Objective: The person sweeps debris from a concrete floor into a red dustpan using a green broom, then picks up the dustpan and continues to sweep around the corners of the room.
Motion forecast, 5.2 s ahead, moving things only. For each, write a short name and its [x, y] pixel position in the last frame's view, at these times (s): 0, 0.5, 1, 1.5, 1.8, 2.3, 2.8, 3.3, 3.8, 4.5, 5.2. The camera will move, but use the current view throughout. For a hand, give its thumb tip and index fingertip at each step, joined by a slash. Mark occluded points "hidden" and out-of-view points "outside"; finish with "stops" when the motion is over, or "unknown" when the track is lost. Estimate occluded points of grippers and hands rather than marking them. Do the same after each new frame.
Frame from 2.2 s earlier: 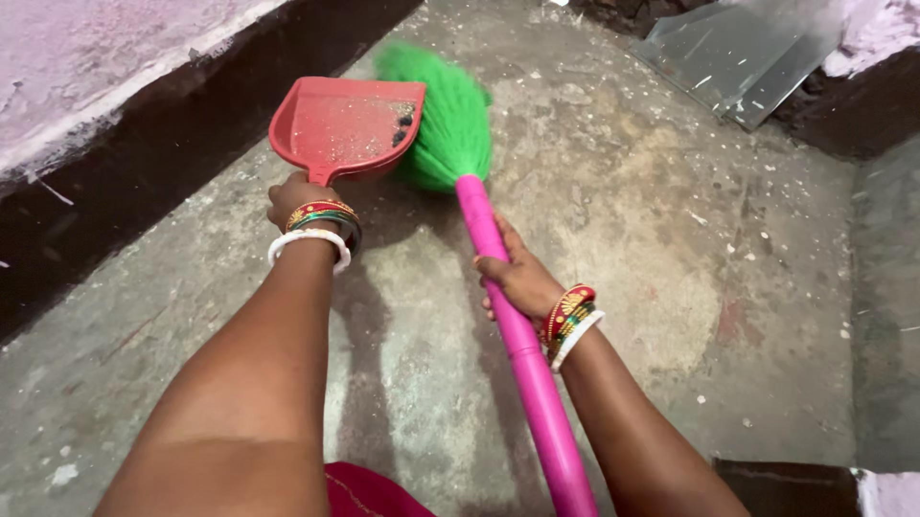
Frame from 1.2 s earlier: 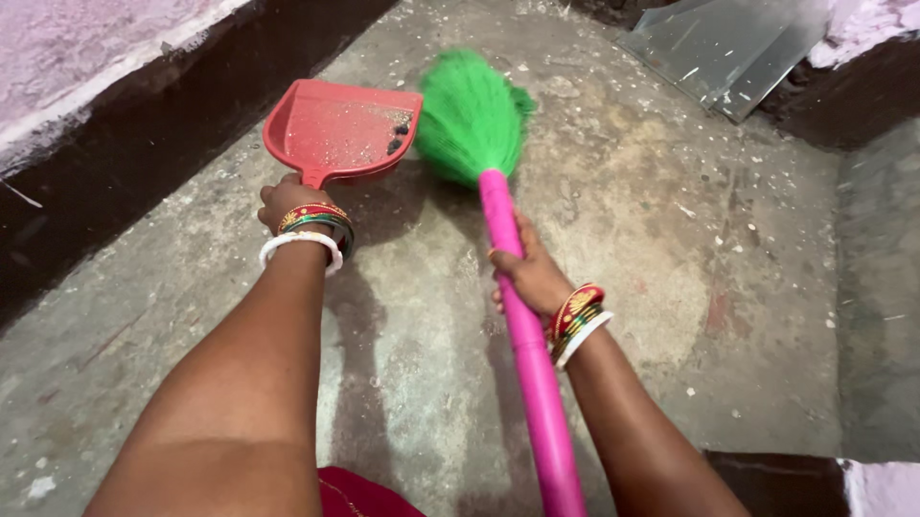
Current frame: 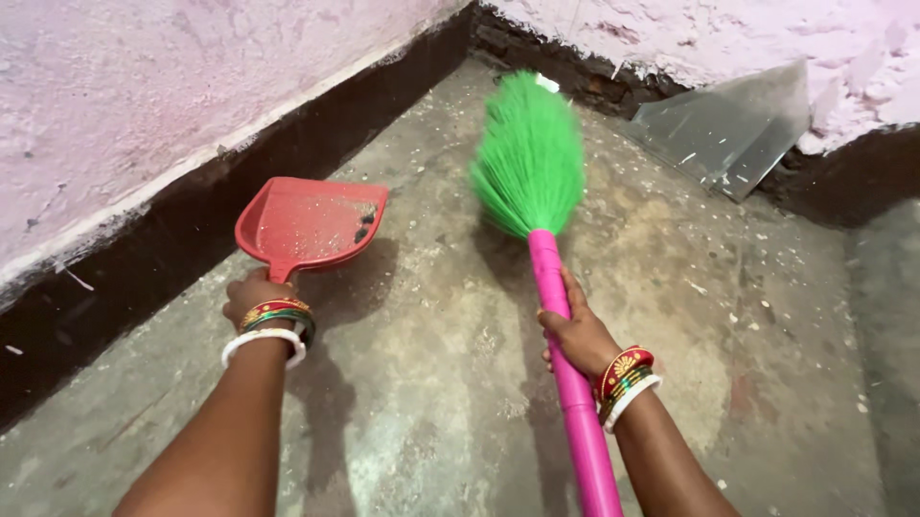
red plastic dustpan: [312, 224] [316, 283] [319, 269] [295, 269] [260, 264] [297, 271] [321, 205] [360, 212] [403, 220] [388, 248] [389, 255]
green broom with pink handle: [545, 254] [488, 303] [459, 326] [469, 288] [432, 316] [506, 326] [445, 340] [524, 275] [621, 245] [550, 256] [566, 271]
left hand: [293, 279]/[268, 273] [278, 330]/[259, 312] [275, 327]/[266, 298] [250, 336]/[242, 307] [223, 345]/[207, 324] [246, 340]/[237, 319] [287, 282]/[272, 261] [321, 267]/[310, 251] [361, 264]/[351, 249] [354, 287]/[338, 274] [350, 292]/[343, 274]
right hand: [541, 318]/[563, 268] [494, 367]/[505, 320] [471, 396]/[477, 342] [485, 376]/[494, 314] [454, 402]/[458, 339] [522, 391]/[521, 336] [469, 420]/[459, 359] [527, 337]/[544, 287] [611, 296]/[632, 259] [547, 309]/[564, 269] [557, 328]/[583, 284]

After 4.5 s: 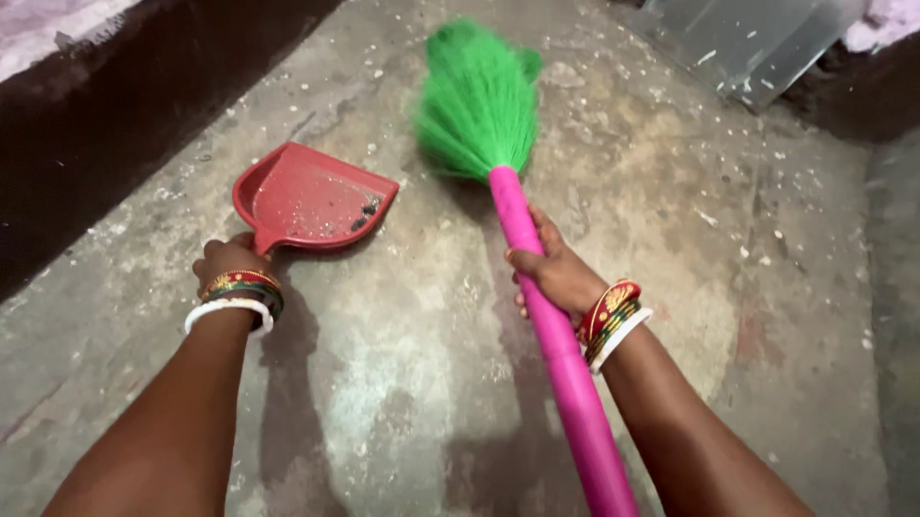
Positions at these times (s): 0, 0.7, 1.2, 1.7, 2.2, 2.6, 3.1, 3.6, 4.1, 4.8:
red plastic dustpan: [313, 198] [317, 207] [320, 208] [293, 201] [274, 204] [267, 222] [305, 236] [331, 168] [337, 170] [352, 188]
green broom with pink handle: [510, 194] [531, 211] [458, 257] [503, 235] [389, 288] [486, 233] [417, 301] [460, 166] [498, 208] [489, 246]
left hand: [275, 251]/[253, 235] [271, 257]/[262, 235] [271, 263]/[268, 235] [246, 256]/[237, 234] [252, 258]/[246, 236] [210, 284]/[210, 262] [244, 289]/[252, 258] [303, 221]/[275, 202] [290, 242]/[282, 225] [319, 251]/[306, 228]
right hand: [510, 260]/[528, 207] [523, 281]/[552, 225] [464, 337]/[478, 270] [507, 317]/[528, 250] [399, 382]/[414, 301] [497, 331]/[515, 257] [429, 392]/[443, 321] [473, 261]/[491, 183] [490, 250]/[501, 208] [480, 296]/[499, 242]

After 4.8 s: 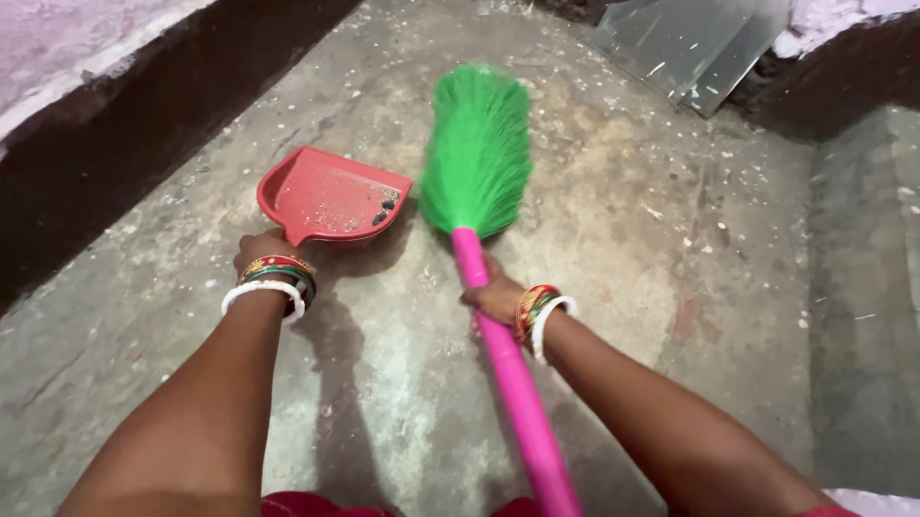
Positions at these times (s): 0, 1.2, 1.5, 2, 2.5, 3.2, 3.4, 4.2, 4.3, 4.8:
red plastic dustpan: [333, 197] [297, 176] [307, 173] [321, 174] [317, 175] [329, 175] [331, 179] [343, 182] [348, 191] [281, 201]
green broom with pink handle: [469, 251] [451, 215] [507, 195] [446, 245] [514, 239] [516, 213] [528, 251] [543, 242] [533, 258] [502, 221]
left hand: [302, 259]/[288, 236] [266, 239]/[258, 226] [267, 233]/[261, 214] [282, 235]/[277, 215] [277, 233]/[272, 215] [287, 232]/[282, 215] [290, 233]/[286, 217] [307, 242]/[291, 224] [307, 245]/[292, 225] [240, 253]/[230, 238]
right hand: [461, 300]/[479, 247] [454, 284]/[468, 226] [508, 260]/[523, 201] [447, 298]/[458, 244] [510, 286]/[526, 241] [510, 265]/[527, 211] [522, 294]/[539, 241] [535, 281]/[555, 229] [524, 299]/[544, 243] [498, 276]/[515, 220]

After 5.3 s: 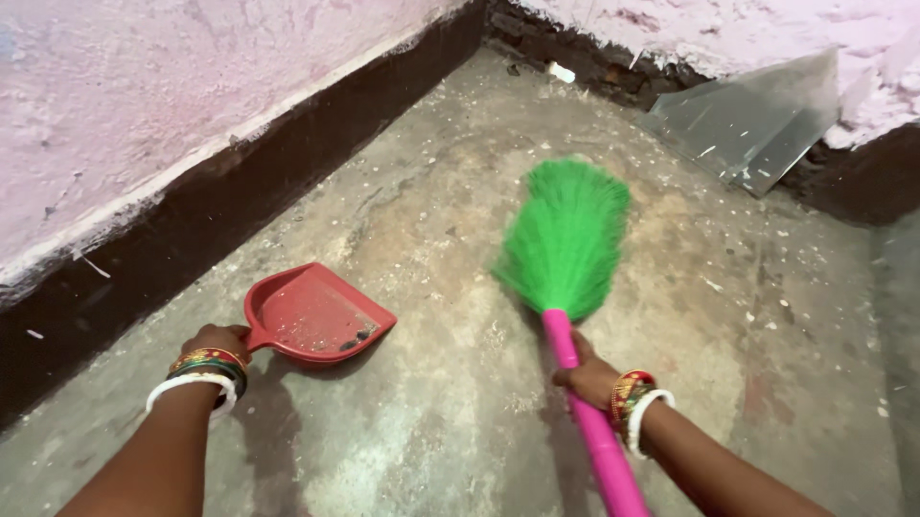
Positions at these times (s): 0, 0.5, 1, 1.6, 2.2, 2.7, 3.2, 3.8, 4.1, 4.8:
red plastic dustpan: [316, 314] [401, 302] [283, 229] [370, 242] [373, 257] [396, 249] [388, 252] [409, 237] [414, 234] [394, 303]
green broom with pink handle: [561, 330] [478, 308] [481, 330] [595, 294] [570, 317] [635, 279] [527, 317] [623, 299] [512, 318] [584, 322]
left hand: [242, 353]/[252, 328] [349, 331]/[351, 309] [256, 308]/[241, 280] [334, 303]/[326, 276] [332, 311]/[329, 289] [351, 286]/[341, 282] [349, 302]/[350, 285] [367, 279]/[359, 271] [384, 281]/[373, 267] [332, 335]/[326, 318]
right hand: [556, 382]/[574, 328] [486, 377]/[497, 313] [486, 402]/[497, 331] [589, 354]/[615, 301] [562, 365]/[588, 317] [621, 325]/[644, 279] [519, 367]/[542, 311] [605, 330]/[627, 289] [502, 363]/[522, 308] [573, 365]/[596, 314]

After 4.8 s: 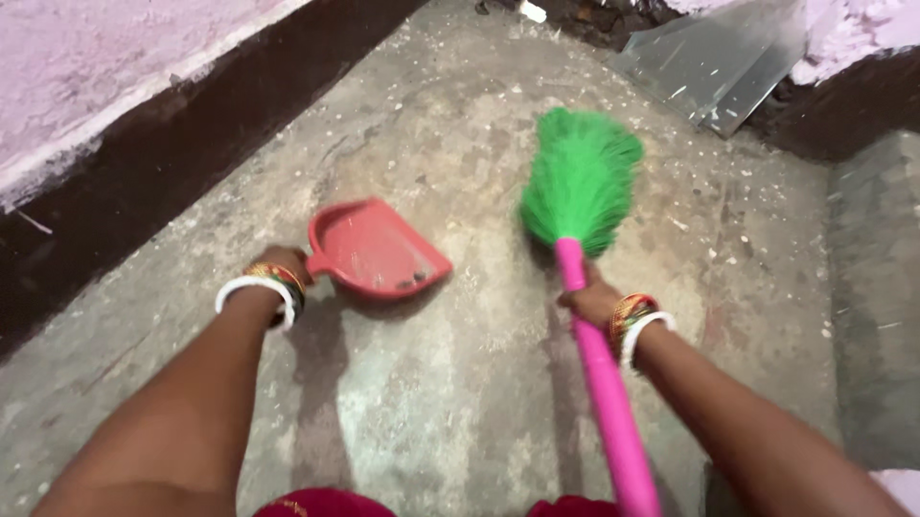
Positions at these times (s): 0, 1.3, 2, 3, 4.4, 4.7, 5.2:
red plastic dustpan: [377, 250] [400, 153] [451, 160] [435, 150] [368, 152] [395, 139] [364, 148]
green broom with pink handle: [572, 261] [503, 251] [521, 254] [476, 245] [566, 240] [496, 251] [558, 238]
left hand: [313, 283]/[305, 266] [365, 206]/[343, 203] [413, 205]/[395, 196] [397, 201]/[375, 188] [338, 201]/[313, 189] [357, 194]/[336, 184] [317, 201]/[342, 183]
right hand: [562, 303]/[583, 254] [497, 301]/[513, 244] [516, 303]/[532, 248] [478, 306]/[492, 242] [555, 280]/[569, 228] [493, 302]/[508, 245] [551, 283]/[563, 232]

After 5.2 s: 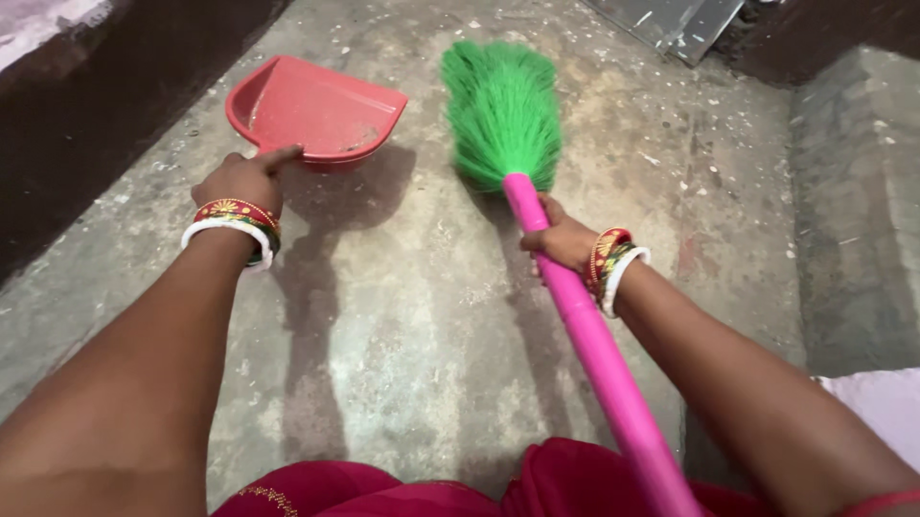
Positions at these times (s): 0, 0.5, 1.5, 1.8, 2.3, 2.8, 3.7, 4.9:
red plastic dustpan: [315, 112] [316, 117] [287, 160] [302, 212] [279, 215] [338, 199] [305, 197] [290, 181]
green broom with pink handle: [525, 200] [483, 182] [546, 201] [475, 241] [530, 195] [470, 197] [416, 230] [487, 185]
left hand: [267, 171]/[294, 150] [268, 172]/[281, 126] [224, 228]/[222, 198] [234, 270]/[236, 252] [183, 290]/[217, 241] [269, 243]/[298, 213] [257, 223]/[262, 206] [220, 250]/[240, 209]
right hand: [518, 246]/[530, 194] [489, 237]/[499, 176] [539, 246]/[555, 194] [477, 291]/[489, 233] [529, 255]/[543, 188] [483, 268]/[492, 194] [430, 311]/[438, 230] [496, 256]/[509, 188]

